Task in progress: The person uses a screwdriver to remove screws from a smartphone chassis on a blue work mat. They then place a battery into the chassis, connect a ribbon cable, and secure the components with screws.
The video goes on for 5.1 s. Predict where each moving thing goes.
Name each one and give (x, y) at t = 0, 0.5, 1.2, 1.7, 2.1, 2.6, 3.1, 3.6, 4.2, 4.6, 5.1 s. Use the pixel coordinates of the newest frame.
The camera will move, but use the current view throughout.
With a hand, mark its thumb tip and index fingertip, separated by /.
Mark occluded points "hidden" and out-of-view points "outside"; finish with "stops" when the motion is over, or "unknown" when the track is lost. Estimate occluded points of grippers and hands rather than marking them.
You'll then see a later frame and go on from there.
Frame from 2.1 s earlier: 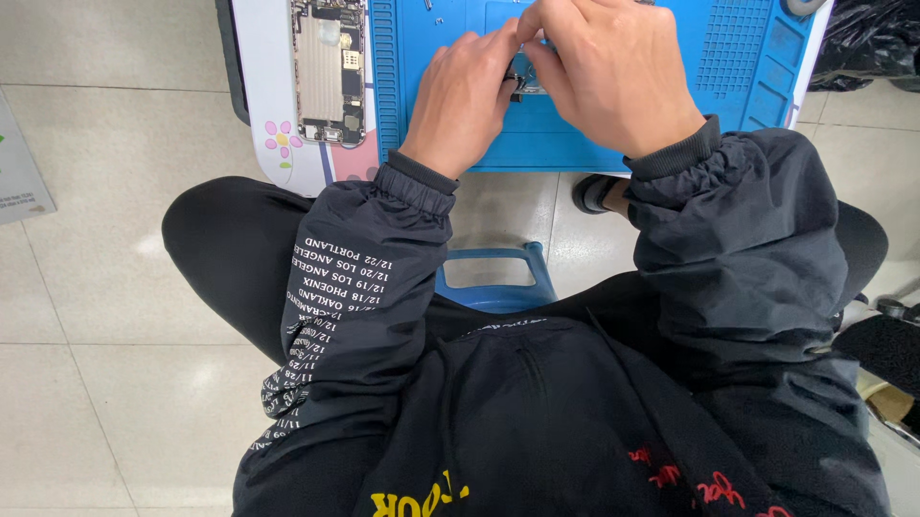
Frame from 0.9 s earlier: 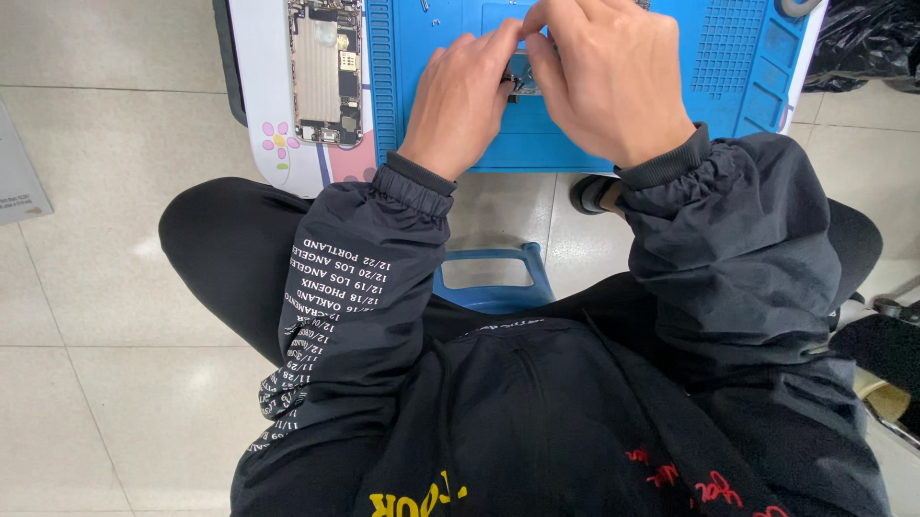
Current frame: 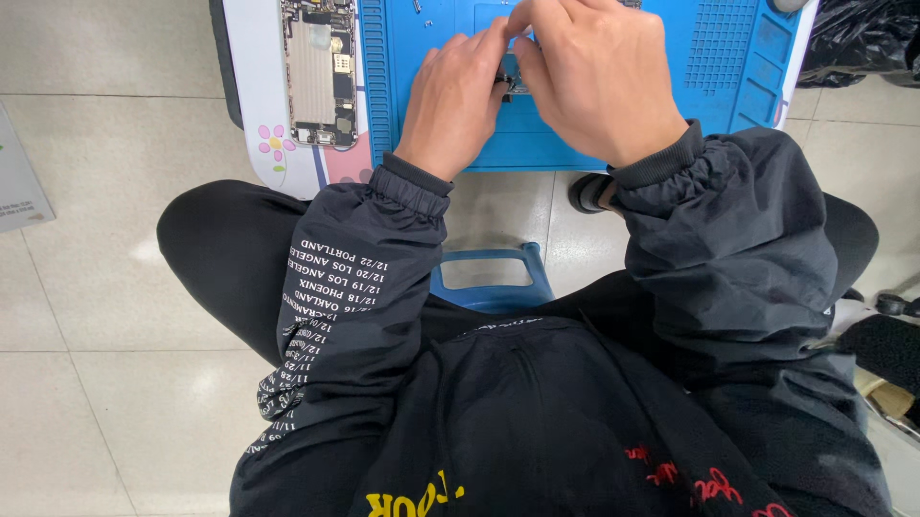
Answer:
silver smartphone chassis: (520, 75) (518, 73) (519, 74) (519, 74) (516, 78) (518, 73) (517, 72) (514, 72) (510, 75) (509, 76) (544, 76)
left hand: (493, 78)/(516, 27) (489, 78)/(511, 37) (491, 79)/(512, 32) (494, 76)/(514, 29) (495, 80)/(513, 23) (492, 84)/(509, 5) (487, 79)/outside (489, 75)/outside (486, 77)/outside (483, 79)/outside (488, 75)/(509, 1)
right hand: (522, 29)/(525, 27) (536, 27)/(528, 25) (509, 21)/(517, 10) (511, 25)/(522, 20) (508, 25)/(518, 20) (511, 38)/(517, 17) (512, 33)/(526, 26) (512, 33)/(523, 28) (509, 35)/(531, 35) (516, 44)/(524, 34) (527, 69)/(536, 34)

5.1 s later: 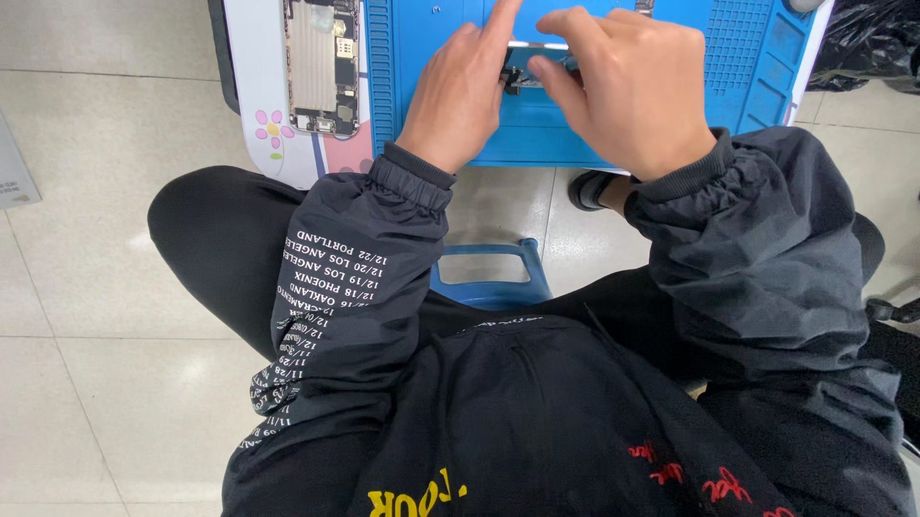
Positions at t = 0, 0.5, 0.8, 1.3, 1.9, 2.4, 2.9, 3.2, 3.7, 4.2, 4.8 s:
silver smartphone chassis: (553, 68) (573, 64) (575, 57) (579, 55) (580, 49) (603, 32) (562, 14) (574, 36) (579, 56) (572, 80) (556, 83)
blue precision screwdriver: hidden (732, 19) (730, 8) (810, 5) (803, 19) (799, 25) (789, 43) (782, 57) stops
left hand: (495, 65)/outside (534, 89)/(526, 36) (529, 72)/(521, 36) (529, 72)/(530, 31) (548, 58)/(543, 66) (576, 69)/(559, 15) (580, 72)/outside (581, 82)/(554, 23) (575, 97)/(561, 46) (561, 112)/(533, 59) (530, 118)/(523, 59)
right hand: (537, 59)/(549, 23) outside outside outside outside/(915, 28) (800, 38)/(818, 41) outside/(758, 3) (611, 52)/(603, 53) (605, 57)/(604, 79) (598, 77)/(597, 93) (584, 80)/(594, 96)

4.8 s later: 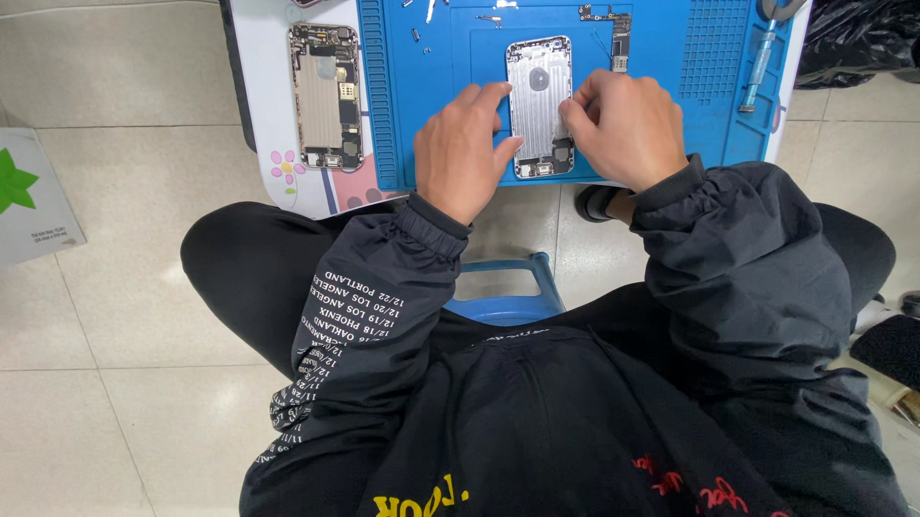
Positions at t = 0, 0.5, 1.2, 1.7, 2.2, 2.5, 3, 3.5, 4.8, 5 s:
tiny metal phone part: (415, 34) (415, 34) (415, 34) (415, 34) (415, 34) (415, 34) (415, 34) (415, 34) (516, 77) (536, 85)
left hand: (520, 142)/(508, 89) (517, 144)/(508, 90) (517, 143)/(507, 88) (517, 142)/(508, 88) (524, 141)/(511, 90) (528, 143)/(515, 93) (529, 143)/(515, 95) (444, 65)/(438, 58) (494, 54)/(497, 59) (531, 90)/(545, 90)
right hand: (569, 102)/(580, 116) (566, 102)/(579, 107) (580, 99)/(595, 125) (579, 95)/(598, 125) (742, 34)/(738, 47) (782, 40)/(781, 45) (796, 34)/(787, 40) (684, 32)/(694, 40) (546, 85)/(545, 71) (543, 87)/(540, 82)

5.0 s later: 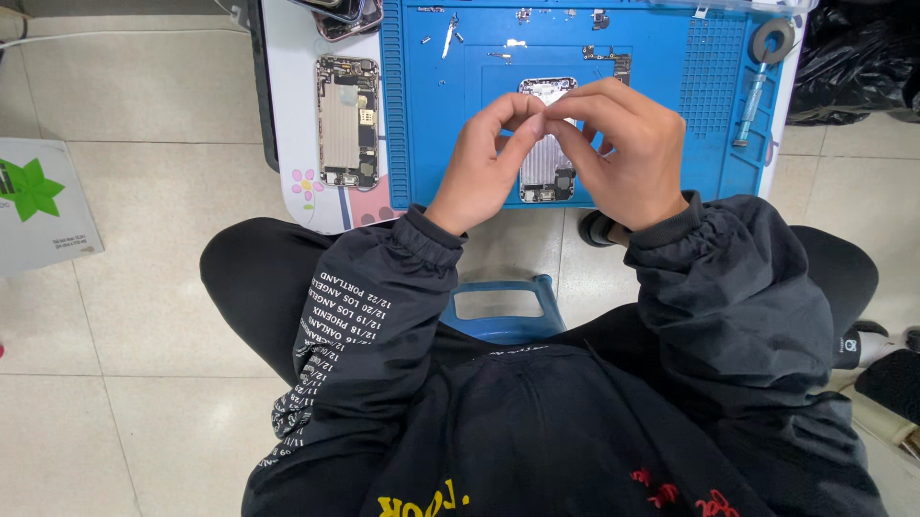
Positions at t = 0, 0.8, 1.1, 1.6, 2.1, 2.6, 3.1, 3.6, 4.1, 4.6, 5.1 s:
tiny metal phone part: (545, 115) (547, 112) (551, 110) (554, 114) (555, 122) (564, 136) (564, 145) (560, 145) (565, 123) hidden hidden
left hand: (540, 119)/(553, 120) (540, 115)/(556, 120) (541, 119)/(554, 117) (548, 120)/(556, 122) (550, 130)/(560, 128) (562, 141)/(569, 142) (564, 148)/(571, 146) (560, 150)/(566, 146) (565, 129)/(568, 134) (521, 190)/(526, 156) (523, 189)/(509, 162)
right hand: (552, 117)/(549, 112) (558, 107)/(554, 109) (557, 109)/(557, 107) (561, 111)/(560, 110) (565, 121)/(565, 117) (577, 137)/(578, 133) (582, 151)/(577, 144) (577, 151)/(577, 145) (577, 133)/(576, 131) (629, 107)/(631, 108) (578, 132)/(581, 135)

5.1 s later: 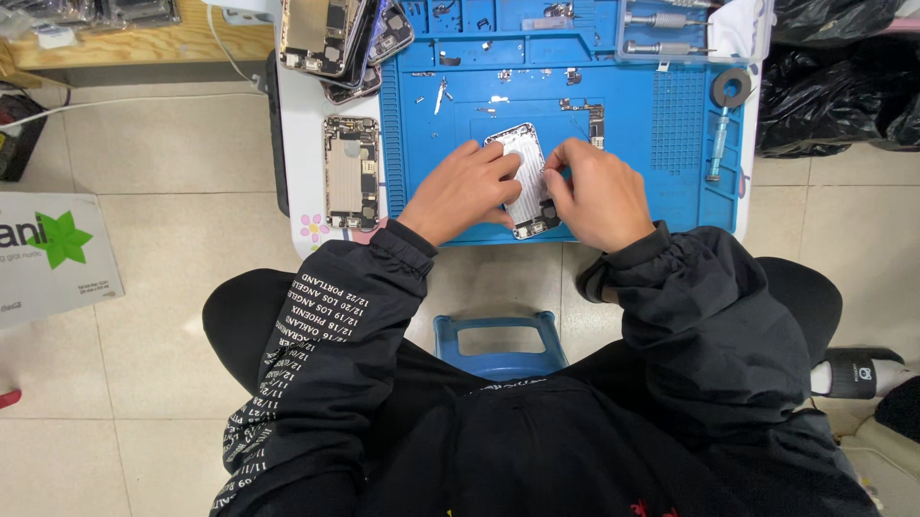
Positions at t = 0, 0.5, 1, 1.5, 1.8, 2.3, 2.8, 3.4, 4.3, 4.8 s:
left hand: (508, 224)/(493, 200) (546, 211)/(524, 201) (492, 203)/(493, 168) (477, 204)/(480, 182) (475, 203)/(478, 185) (476, 200)/(480, 184) (475, 201)/(479, 187) stops
right hand: (552, 172)/(556, 175) (536, 169)/(536, 173) (534, 179)/(533, 182) (510, 194)/(509, 196) (499, 193)/(502, 198) (498, 191)/(507, 193) (502, 195)/(502, 198) (509, 208)/(504, 203) (511, 204)/(503, 204) (511, 206)/(509, 198)

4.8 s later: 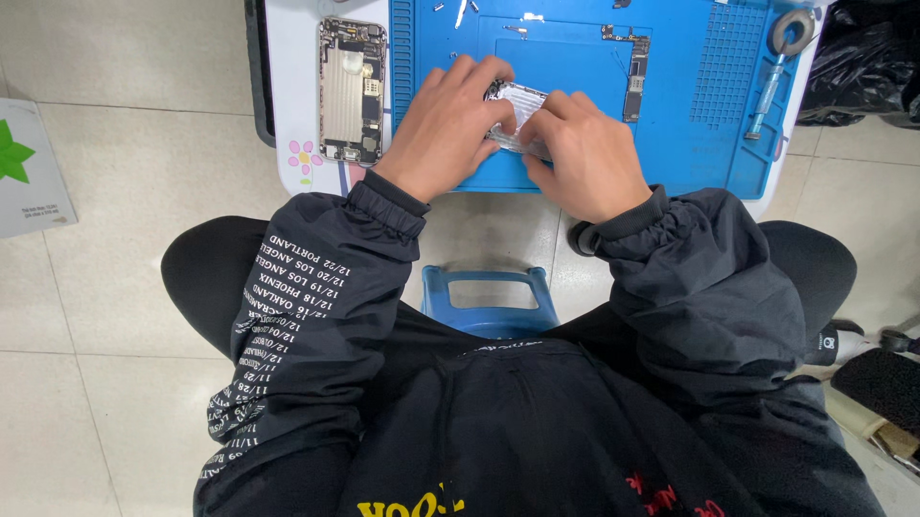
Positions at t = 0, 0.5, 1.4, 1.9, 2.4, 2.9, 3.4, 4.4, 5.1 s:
tiny metal phone part: (438, 7) (438, 7) hidden hidden (551, 81) (558, 82) (556, 88) (547, 85) hidden
left hand: (493, 144)/(499, 132) (491, 138)/(501, 124) (442, 16)/(433, 11) (512, 43)/(513, 49) (540, 90)/(557, 90) (545, 94)/(564, 89) (545, 98)/(554, 95) (534, 90)/(544, 83) (486, 119)/(493, 112)
right hand: (533, 151)/(533, 141) (538, 133)/(552, 141) (544, 143)/(544, 131) (568, 95)/(557, 93) (555, 87)/(554, 87) (564, 84)/(561, 86) (560, 89)/(559, 94) (552, 91)/(553, 97) (518, 118)/(515, 126)

